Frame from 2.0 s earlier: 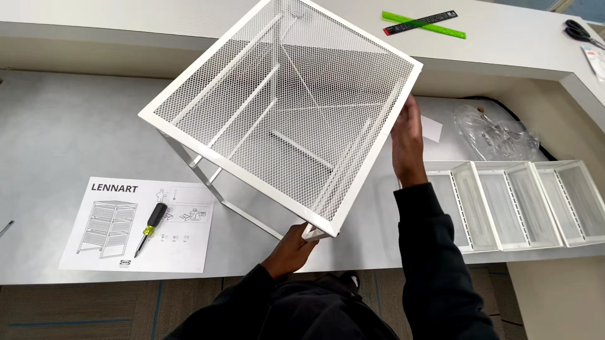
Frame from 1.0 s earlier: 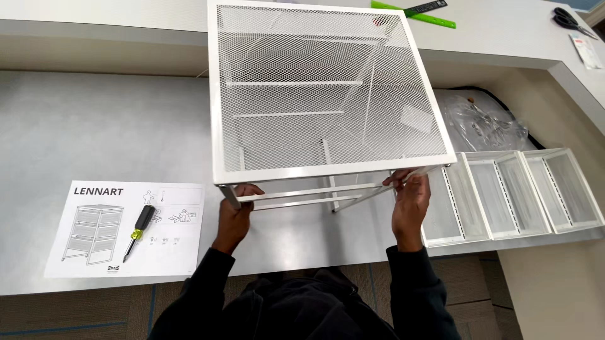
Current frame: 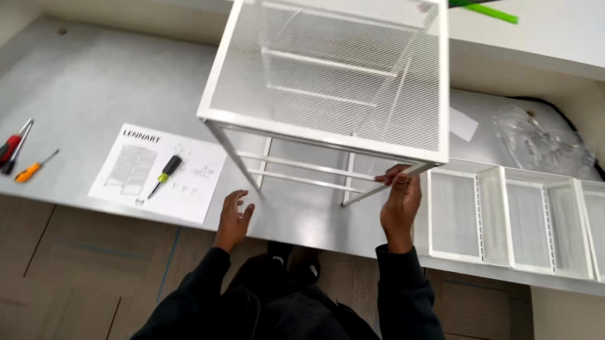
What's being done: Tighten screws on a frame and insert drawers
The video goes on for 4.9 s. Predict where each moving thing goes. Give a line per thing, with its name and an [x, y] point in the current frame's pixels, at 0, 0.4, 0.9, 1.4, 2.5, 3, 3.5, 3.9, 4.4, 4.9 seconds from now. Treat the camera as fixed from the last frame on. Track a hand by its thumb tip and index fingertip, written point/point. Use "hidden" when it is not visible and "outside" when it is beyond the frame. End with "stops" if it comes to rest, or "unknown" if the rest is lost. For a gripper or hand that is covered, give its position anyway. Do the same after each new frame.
black and yellow-green screwdriver: [164, 176] [164, 176] [164, 176] [174, 172] outside outside [5, 178] [8, 170] [10, 167] [17, 166]
left hand: [252, 205]/[247, 193] [231, 228]/[224, 221] [194, 190]/[182, 180] [189, 183]/[186, 169] [104, 228]/[47, 221] [167, 205]/[124, 211] [170, 193]/[132, 200] stops
right hand: [406, 176]/[389, 176] [407, 182]/[396, 178] [394, 198]/[408, 184] [313, 224]/[321, 206] [254, 184]/[252, 161] [244, 138]/[245, 106] [238, 104]/[205, 93] stops

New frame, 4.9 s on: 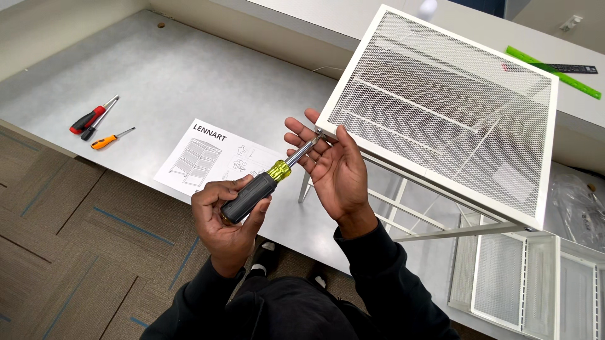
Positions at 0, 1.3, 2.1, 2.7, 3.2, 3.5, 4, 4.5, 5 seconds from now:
black and yellow-green screwdriver: [271, 178] [262, 181] [253, 176] [246, 165] [246, 167] [242, 164] [245, 168] stops
left hand: [259, 200]/[227, 197] [262, 198]/[241, 185] [232, 181]/[243, 202] [237, 186]/[210, 158] [230, 177]/[201, 156] [219, 174]/[200, 156] [239, 191]/[201, 160] [245, 190]/[203, 158] [235, 182]/[214, 164]
right hand: [342, 129]/[307, 113] [325, 128]/[295, 117] [310, 118]/[284, 108] [312, 103]/[286, 107] [312, 102]/[283, 107] [312, 102]/[283, 109] [312, 103]/[281, 110] [314, 103]/[283, 109] [317, 100]/[288, 114]

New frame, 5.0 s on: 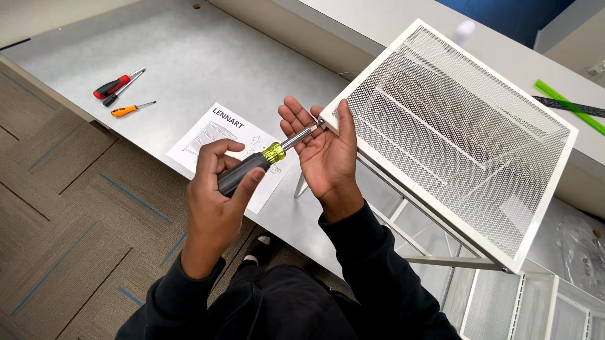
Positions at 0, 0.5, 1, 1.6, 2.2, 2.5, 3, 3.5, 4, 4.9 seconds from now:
left hand: [256, 169]/[237, 149] [262, 174]/[239, 149] [261, 180]/[241, 141] [263, 181]/[257, 157] [264, 176]/[259, 153] [267, 180]/[259, 154] [248, 171]/[231, 145] [266, 179]/[242, 147] [262, 172]/[242, 148] [273, 177]/[246, 145]

